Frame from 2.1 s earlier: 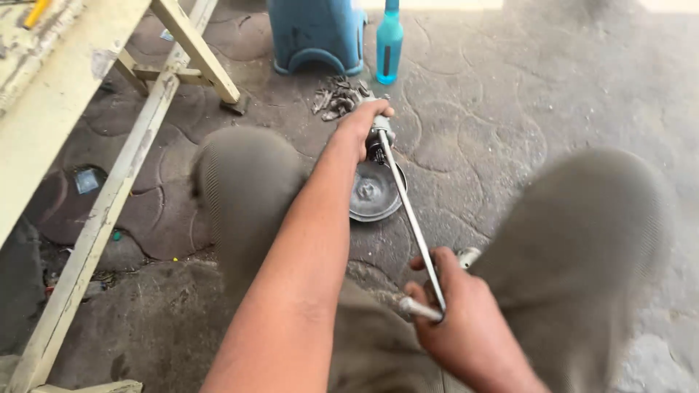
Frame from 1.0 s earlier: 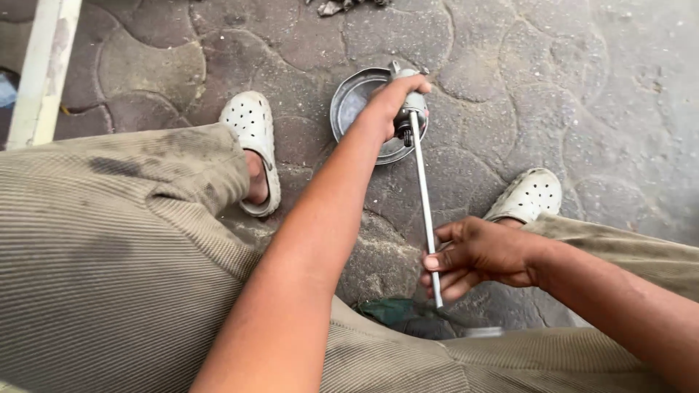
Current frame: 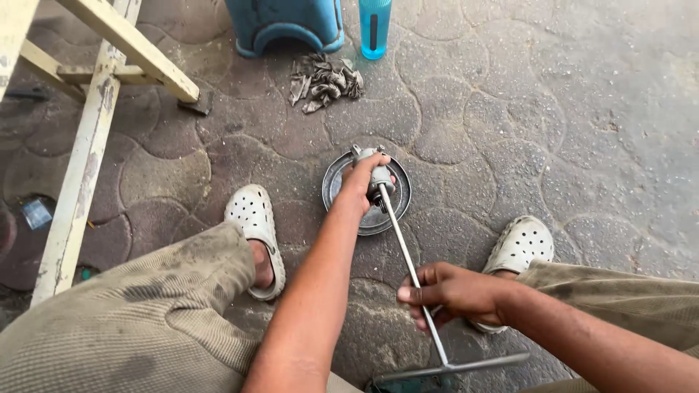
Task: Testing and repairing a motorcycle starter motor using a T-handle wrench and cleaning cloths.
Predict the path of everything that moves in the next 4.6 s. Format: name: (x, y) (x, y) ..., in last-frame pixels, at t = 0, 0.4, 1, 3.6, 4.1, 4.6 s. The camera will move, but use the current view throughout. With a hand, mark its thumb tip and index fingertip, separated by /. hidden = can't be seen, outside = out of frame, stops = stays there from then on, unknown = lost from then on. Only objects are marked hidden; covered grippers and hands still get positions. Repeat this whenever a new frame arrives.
grey metal starter motor: (376, 175) (381, 177) (375, 176) (355, 172) (359, 202) (361, 175)
left hand: (386, 158)/(382, 158) (391, 158)/(386, 159) (383, 155)/(381, 157) (327, 154)/(331, 157) (361, 170)/(363, 174) (363, 153)/(362, 157)
right hand: (403, 293)/(407, 301) (402, 294)/(410, 298) (412, 282)/(415, 279) unknown

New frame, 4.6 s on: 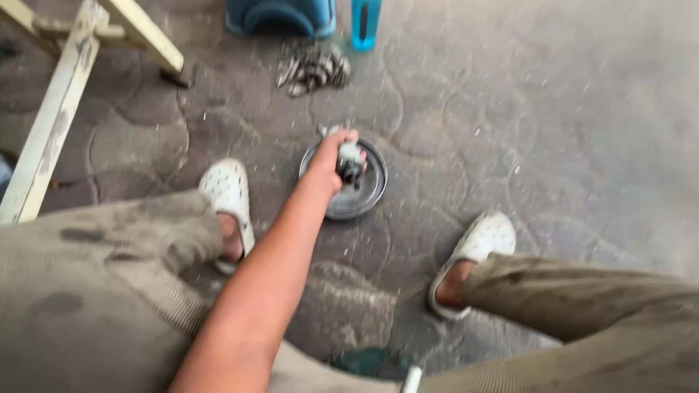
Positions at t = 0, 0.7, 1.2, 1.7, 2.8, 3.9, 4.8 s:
steel T-handle wrench: hidden (458, 190) (372, 231) (374, 232) (372, 240) (372, 237) (360, 231)
left hand: (351, 137)/(350, 141) (348, 132)/(349, 137) (348, 130)/(349, 140) (350, 121)/(353, 131) (363, 128)/(360, 134) (363, 125)/(360, 129) (358, 130)/(357, 135)
right hand: (696, 249)/(684, 254) (466, 204)/(440, 208) (411, 246)/(404, 230) (392, 283)/(382, 264) (367, 261)/(366, 268) (365, 241)/(362, 254) (362, 252)/(355, 256)

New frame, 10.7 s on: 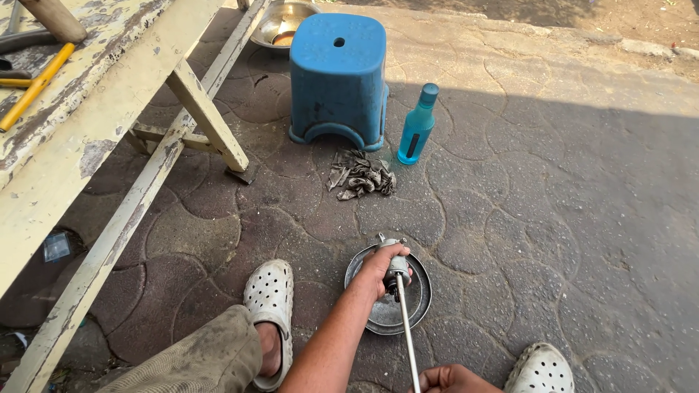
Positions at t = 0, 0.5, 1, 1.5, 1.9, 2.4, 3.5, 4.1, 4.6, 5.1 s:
steel T-handle wrench: hidden (420, 355) (418, 369) (415, 371) (418, 373) (412, 376) (419, 375) (416, 370) stops

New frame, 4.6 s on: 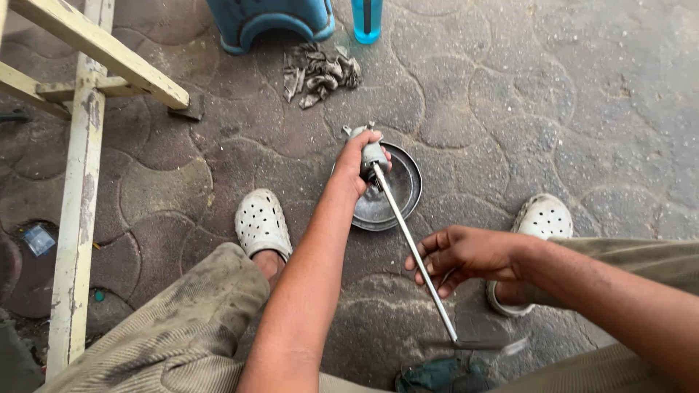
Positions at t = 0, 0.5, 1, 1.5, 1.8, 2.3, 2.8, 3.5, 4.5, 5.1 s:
right hand: (427, 266)/(414, 269) (417, 266)/(421, 271) (414, 265)/(418, 270) (413, 254)/(413, 265) (415, 267)/(409, 267) (421, 266)/(410, 261) (420, 262)/(414, 263) (409, 266)/(412, 273) (421, 265)/(407, 272) (412, 251)/(400, 266)

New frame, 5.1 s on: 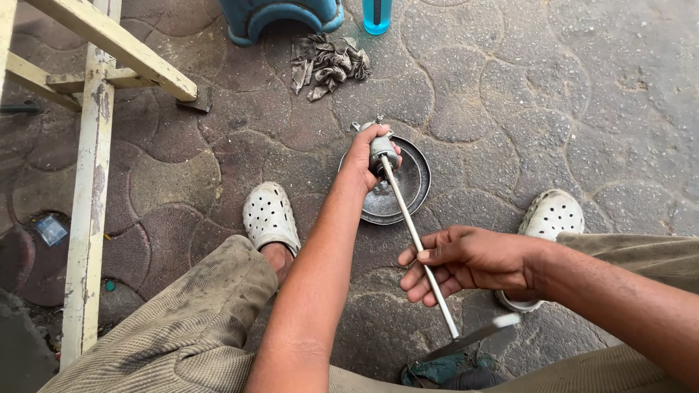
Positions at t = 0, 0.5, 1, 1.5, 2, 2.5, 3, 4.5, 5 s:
grey metal starter motor: (380, 147) (379, 152) (375, 141) (357, 116) (364, 123) (380, 134) (401, 134) (376, 146) (374, 151)
steel T-handle wrench: (419, 247) (430, 235) (516, 178) (427, 239) (419, 247) (434, 292) (460, 327) (430, 264) (445, 270)
left hand: (386, 126)/(387, 130) (373, 124)/(385, 135) (365, 112)/(376, 124) (339, 90)/(355, 92) (352, 88)/(367, 101) (368, 98)/(386, 114) (389, 96)/(409, 116) (358, 117)/(375, 127) (359, 125)/(368, 132)
right hand: (417, 248)/(405, 263) (416, 240)/(424, 246) (519, 208)/(492, 199) (434, 300)/(428, 259) (434, 302)/(427, 251) (451, 349)/(444, 279) outside/(473, 316) (459, 311)/(444, 256) (469, 314)/(444, 258)

